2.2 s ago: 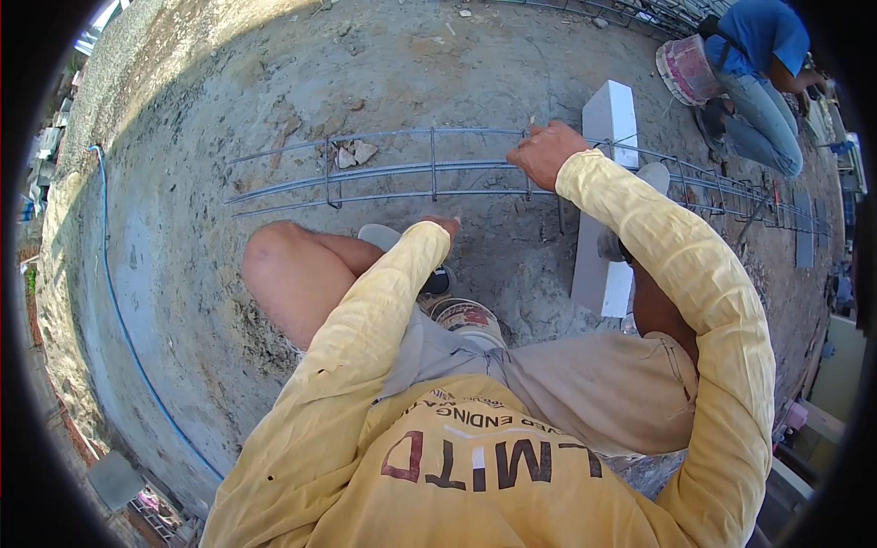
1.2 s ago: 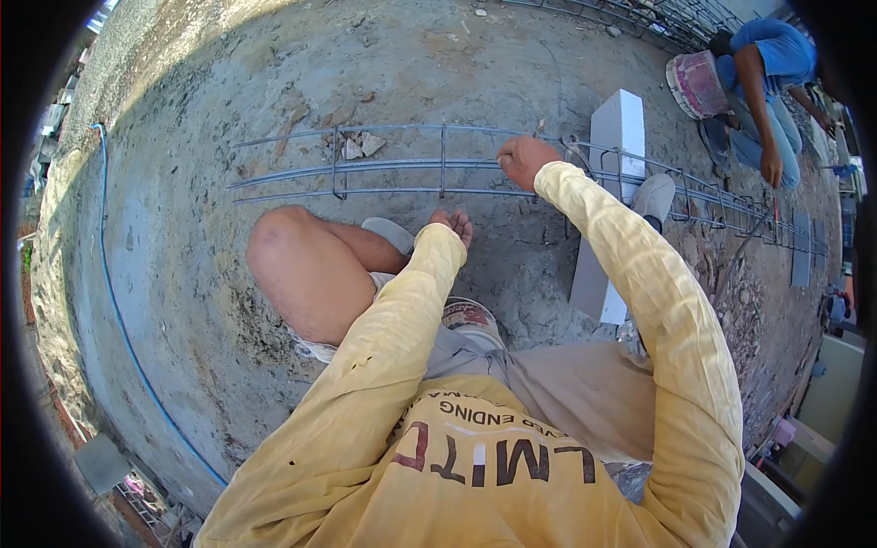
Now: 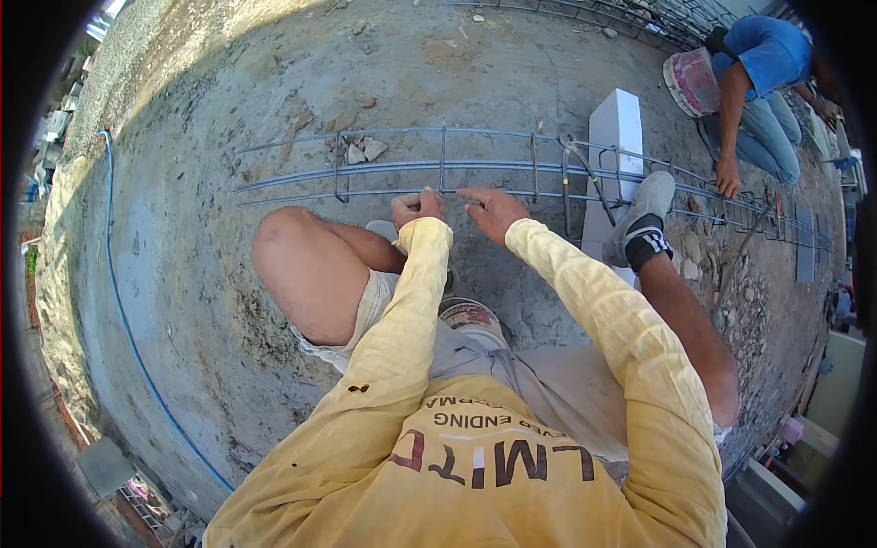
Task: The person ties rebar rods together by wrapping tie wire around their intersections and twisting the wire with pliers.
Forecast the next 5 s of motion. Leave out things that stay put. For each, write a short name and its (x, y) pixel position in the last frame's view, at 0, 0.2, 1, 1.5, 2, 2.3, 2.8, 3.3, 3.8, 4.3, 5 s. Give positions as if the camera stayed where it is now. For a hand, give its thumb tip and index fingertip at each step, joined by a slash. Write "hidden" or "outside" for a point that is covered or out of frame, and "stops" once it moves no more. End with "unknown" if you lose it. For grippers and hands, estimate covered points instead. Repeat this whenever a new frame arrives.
thin tie wire: (447, 193) (448, 199) (452, 196) (450, 197) (450, 202) (448, 204) (447, 209) (448, 221) (449, 220) (447, 232) (444, 205)
left hand: (426, 186)/(420, 195) (419, 171)/(413, 182) (443, 189)/(435, 188) (437, 185)/(436, 195) (434, 183)/(433, 187) (433, 187)/(427, 198) (432, 197)/(436, 205) (439, 204)/(439, 209) (436, 202)/(440, 207) (440, 203)/(439, 218) (447, 196)/(425, 203)
right hand: (470, 209)/(461, 193) (471, 219)/(460, 201) (472, 211)/(462, 198) (469, 212)/(459, 199) (469, 215)/(460, 202) (471, 222)/(462, 208) (472, 230)/(460, 215) (469, 241)/(457, 225) (471, 250)/(456, 221) (462, 257)/(455, 253) (576, 190)/(585, 186)

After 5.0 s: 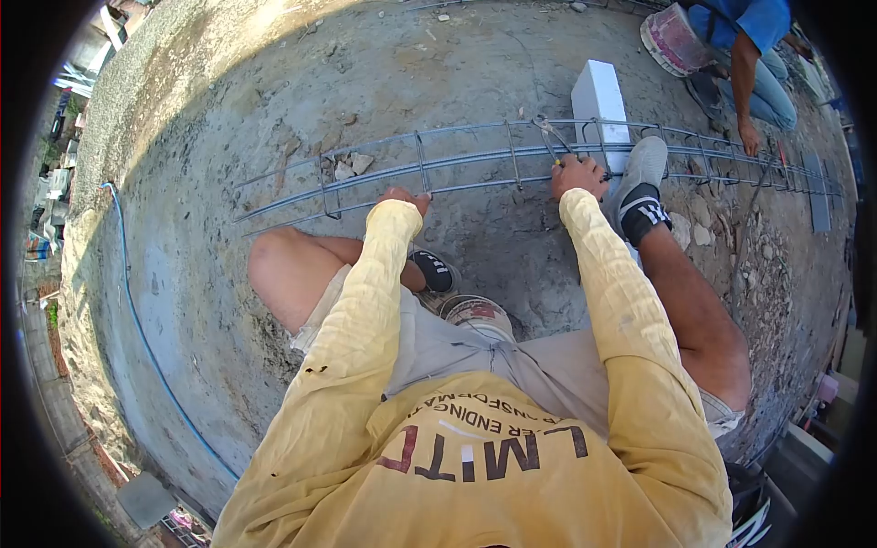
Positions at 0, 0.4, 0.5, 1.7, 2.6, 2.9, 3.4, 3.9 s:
metal pliers with yellow-banded handles: (556, 147) (517, 135) (492, 161) (448, 237) (449, 242) (456, 232) stops
left hand: (426, 197)/(409, 207) (432, 187)/(418, 192) stops
right hand: (558, 169)/(568, 164) (513, 165)/(515, 172) (491, 188)/(497, 192) (449, 266)/(454, 261) (440, 264)/(448, 268) (462, 253)/(486, 232) (469, 245)/(490, 256) (474, 259)/(492, 234)

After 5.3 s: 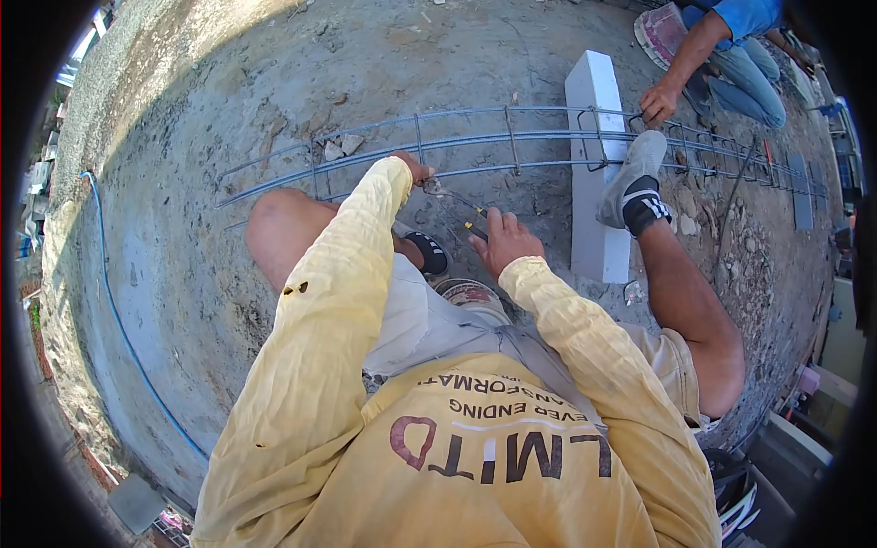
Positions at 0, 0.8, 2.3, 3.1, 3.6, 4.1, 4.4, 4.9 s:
right hand: (478, 240)/(497, 219) (477, 220)/(481, 246) (472, 240)/(495, 241) (479, 247)/(499, 228) (474, 235)/(490, 240) (458, 236)/(464, 263) (470, 248)/(495, 228) (483, 225)/(462, 252)

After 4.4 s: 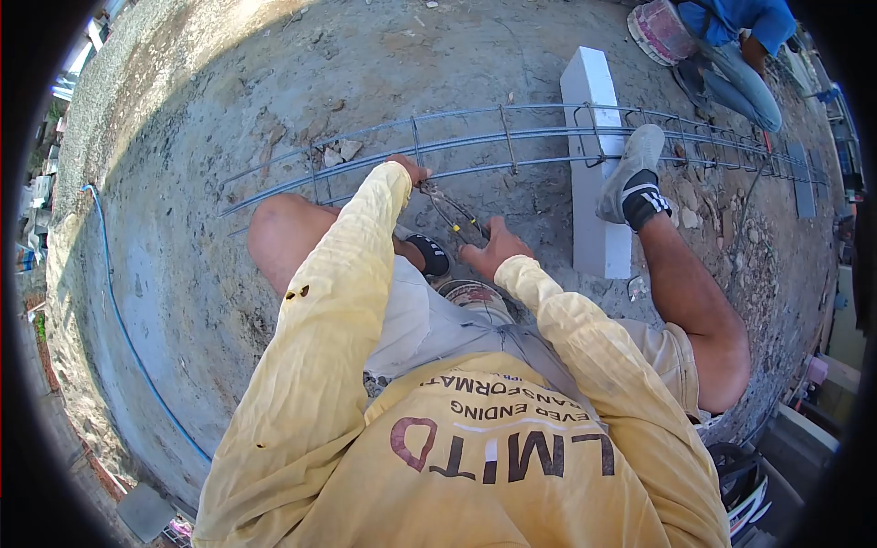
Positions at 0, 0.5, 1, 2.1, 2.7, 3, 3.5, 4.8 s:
metal pliers with yellow-banded handles: (455, 215) (455, 220) (457, 214) (481, 177) (484, 175) (460, 167) (468, 175) (445, 151)
thin tie wire: hidden hidden hidden (457, 148) (463, 139) hidden hidden (427, 123)
left hand: (430, 173)/(412, 181) (432, 172)/(416, 182) (424, 160)/(407, 165) (463, 148)/(473, 151) (466, 153)/(470, 162) (441, 147)/(441, 157) (452, 157)/(449, 160) (413, 128)/(414, 126)
right hand: (470, 249)/(494, 228) (481, 224)/(461, 253) (478, 220)/(475, 239) (516, 208)/(502, 208) (489, 186)/(493, 191) (467, 180)/(464, 196) (474, 172)/(475, 198) (489, 204)/(478, 186)

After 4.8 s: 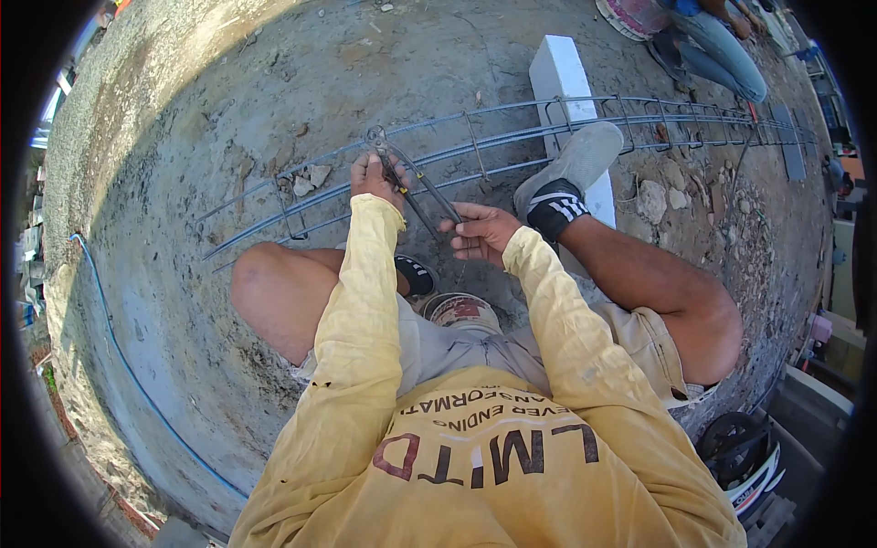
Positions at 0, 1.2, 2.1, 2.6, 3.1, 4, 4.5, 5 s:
metal pliers with yellow-banded handles: (407, 179) (459, 185) (489, 141) (476, 147) stops
thin tie wire: (384, 153) (415, 163) (381, 149) (380, 137) (344, 95) (370, 148) (372, 149) (378, 143)
left hand: (373, 157)/(374, 154) (403, 159)/(403, 162) (378, 159)/(381, 159) (373, 142)/(377, 143) (298, 81)/(322, 85) (358, 134)/(348, 150) (345, 159)/(351, 150) (378, 126)/(377, 131)
right hand: (460, 229)/(447, 209) (483, 183)/(486, 188) (523, 152)/(527, 144) (418, 183)/(416, 189) (369, 107)/(382, 107) (386, 164)/(393, 168) (377, 156)/(384, 158) (376, 151)/(383, 150)

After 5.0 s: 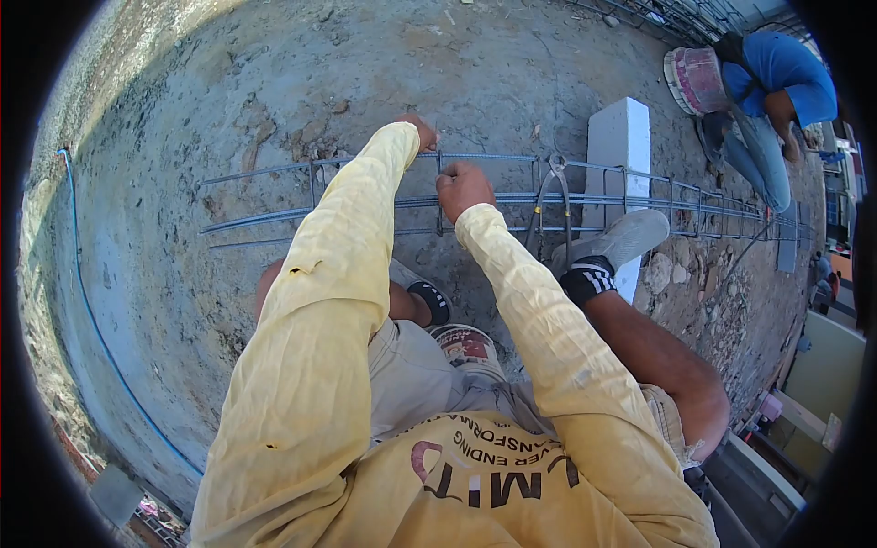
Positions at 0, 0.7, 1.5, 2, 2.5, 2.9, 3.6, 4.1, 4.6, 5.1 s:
thin tie wire: (438, 160) (450, 132) (453, 134) (454, 135) (459, 137) (460, 142) hidden hidden (475, 147) (471, 142)
left hand: (439, 137)/(434, 141) (444, 136)/(443, 133) (446, 157)/(454, 148) (454, 170)/(453, 161) (449, 172)/(452, 152) (450, 170)/(453, 151) (442, 157)/(443, 149) (443, 158)/(441, 147) (468, 155)/(461, 153) (458, 152)/(439, 163)
right hand: (444, 176)/(447, 174) (460, 152)/(464, 145) (472, 116)/(473, 113) (461, 117)/(463, 112) (466, 118)/(470, 114) (472, 133)/(474, 124) (481, 164)/(480, 153) (482, 165)/(482, 154) (490, 149)/(497, 145) (491, 145)/(496, 142)

